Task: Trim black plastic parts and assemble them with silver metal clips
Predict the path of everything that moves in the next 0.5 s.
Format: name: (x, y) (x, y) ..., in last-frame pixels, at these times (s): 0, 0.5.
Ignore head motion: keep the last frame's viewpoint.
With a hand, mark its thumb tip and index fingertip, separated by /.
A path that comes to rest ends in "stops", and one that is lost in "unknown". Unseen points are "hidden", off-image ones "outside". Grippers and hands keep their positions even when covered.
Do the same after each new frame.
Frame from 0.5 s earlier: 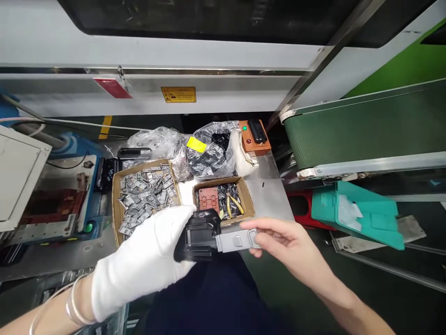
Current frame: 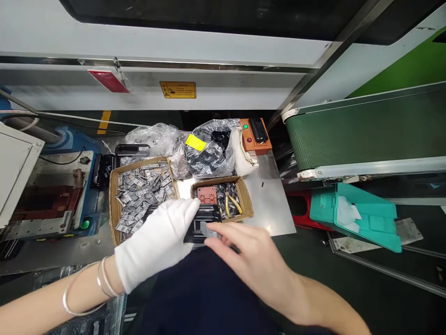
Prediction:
glossy black plastic housing: (187, 223) (181, 213)
flat silver metal clip: (210, 230) (199, 220)
right hand: (206, 241)/(201, 230) (210, 217)/(214, 198)

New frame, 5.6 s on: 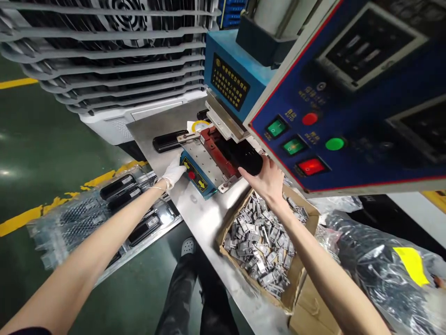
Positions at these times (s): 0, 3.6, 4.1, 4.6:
right hand: (239, 167)/(259, 157) (326, 242)/(327, 240) outside outside

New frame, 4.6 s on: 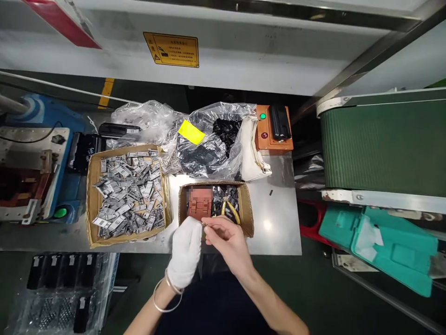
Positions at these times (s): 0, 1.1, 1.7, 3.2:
tiny metal insert: (203, 223) (196, 225) (192, 227) (195, 205)
right hand: (203, 231)/(197, 224) (196, 220)/(197, 224) (190, 227)/(193, 228) (202, 207)/(194, 207)

